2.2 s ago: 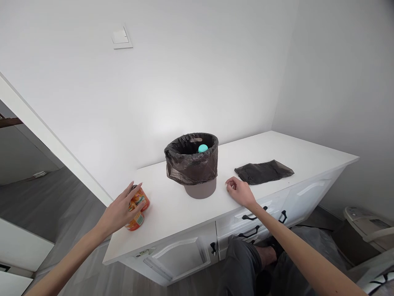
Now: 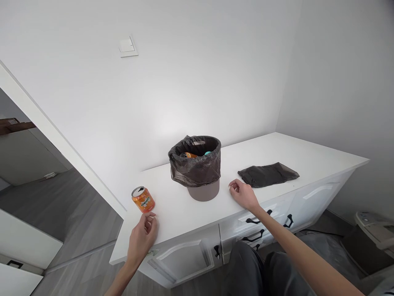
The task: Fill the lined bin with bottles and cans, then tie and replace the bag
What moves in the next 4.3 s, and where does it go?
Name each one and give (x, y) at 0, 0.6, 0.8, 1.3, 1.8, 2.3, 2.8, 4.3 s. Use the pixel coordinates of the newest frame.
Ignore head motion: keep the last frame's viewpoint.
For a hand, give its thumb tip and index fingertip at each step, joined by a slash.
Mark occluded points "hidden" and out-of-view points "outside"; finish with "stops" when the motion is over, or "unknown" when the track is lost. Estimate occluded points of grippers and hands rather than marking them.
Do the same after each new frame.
left hand: (156, 218)/(154, 218) (156, 219)/(155, 218) (155, 218)/(155, 218) (154, 217)/(152, 218) (153, 219)/(152, 219) (152, 220)/(152, 220) (150, 219)/(149, 219) (164, 145)/(158, 133)

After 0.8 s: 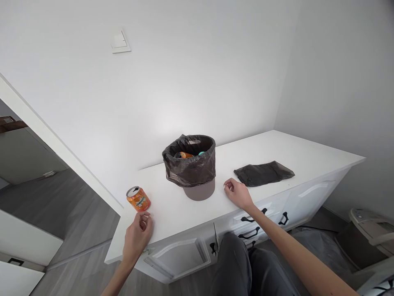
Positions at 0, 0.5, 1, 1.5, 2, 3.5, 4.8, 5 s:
left hand: (150, 218)/(150, 218) (149, 217)/(147, 218) (147, 219)/(147, 219) (147, 220)/(147, 220) (145, 219)/(144, 219) (157, 146)/(151, 134) (160, 197)/(157, 191) (160, 172)/(164, 175)
right hand: (228, 187)/(226, 186) (227, 188)/(226, 188) (227, 190)/(225, 190) (226, 191)/(225, 192) (226, 191)/(224, 192) (224, 190)/(223, 191) (219, 178)/(219, 179) (220, 158)/(220, 162)

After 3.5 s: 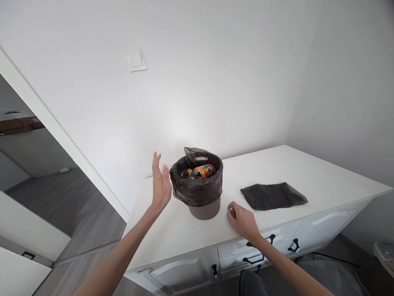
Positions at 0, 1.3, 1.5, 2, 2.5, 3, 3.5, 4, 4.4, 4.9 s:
translucent black trash bag: (197, 183) (197, 183) (197, 183) (196, 182) (194, 178) (189, 183) (182, 184) (187, 168) (189, 166) (190, 159)
left hand: (167, 168)/(161, 154) (166, 214)/(163, 205) (168, 189)/(171, 191) (173, 177)/(173, 180) (172, 168)/(176, 170) (174, 181)/(175, 184) (156, 178)/(158, 179) (162, 150)/(152, 154) (163, 144)/(155, 146) (153, 145)/(145, 147)
right hand: (231, 212)/(229, 212) (226, 198)/(226, 199) (228, 179)/(229, 182) (225, 180)/(226, 183) (224, 160)/(225, 165) (211, 170)/(214, 168) (211, 159)/(209, 147) (211, 130)/(214, 126) (216, 130)/(218, 128) (223, 131)/(226, 128)

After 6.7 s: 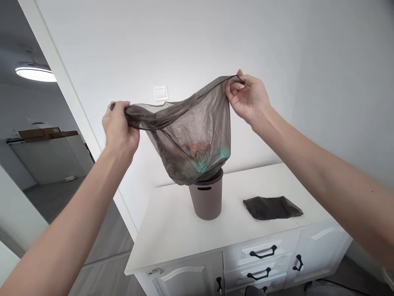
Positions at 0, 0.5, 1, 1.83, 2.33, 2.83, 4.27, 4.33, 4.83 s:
translucent black trash bag: (192, 136) (193, 223) (205, 290) outside outside outside outside stops
left hand: (131, 105)/(120, 108) (94, 166)/(77, 170) (101, 238)/(90, 229) (162, 287)/(155, 265) outside/(164, 249) (147, 269)/(159, 267) (164, 235)/(160, 259) (170, 236)/(166, 260) (210, 262)/(205, 238)
right hand: (233, 81)/(239, 77) (253, 115)/(265, 101) (271, 161)/(276, 146) outside/(184, 227) outside (237, 254)/(223, 225) (249, 260)/(241, 288) (249, 251)/(246, 285) (211, 250)/(219, 271)

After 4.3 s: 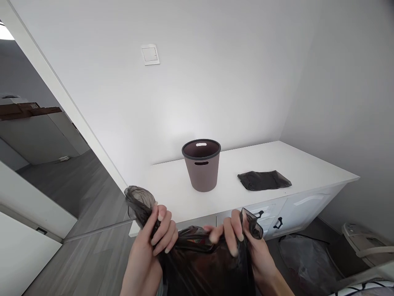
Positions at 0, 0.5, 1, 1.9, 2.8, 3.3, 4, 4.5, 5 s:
translucent black trash bag: (204, 263) (204, 263) (199, 262) (220, 252) (232, 247) (232, 229) (232, 207) (227, 201) (215, 189)
left hand: (164, 205)/(161, 226) (204, 225)/(199, 206) (201, 213)/(195, 227) (212, 209)/(214, 223) (216, 202)/(213, 219) (217, 183)/(213, 199) (213, 162)/(221, 169) (216, 156)/(216, 162) (198, 154)/(199, 161)
right hand: (242, 215)/(237, 242) (204, 216)/(212, 232) (190, 228)/(201, 243) (216, 213)/(209, 209) (230, 209)/(229, 225) (224, 205)/(218, 191) (223, 158)/(213, 151) (216, 155)/(210, 138) (209, 157)/(199, 148)

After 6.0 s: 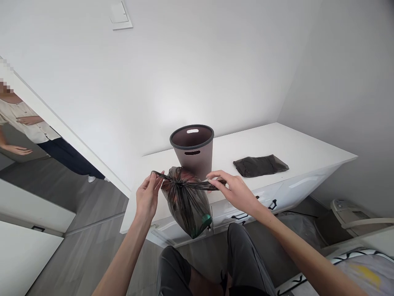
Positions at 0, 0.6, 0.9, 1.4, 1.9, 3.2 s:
translucent black trash bag: (188, 204) (192, 200) (191, 208) (224, 217) (240, 138) (239, 142)
left hand: (156, 174)/(159, 176) (159, 182)/(157, 179) (170, 177)/(171, 183) (156, 181)/(161, 181) (167, 188)/(167, 190) (168, 191)/(168, 194)
right hand: (212, 182)/(207, 180) (217, 173)/(213, 177) (190, 201)/(191, 187) (221, 187)/(235, 192) (247, 126)/(250, 127) (233, 176)/(242, 163)

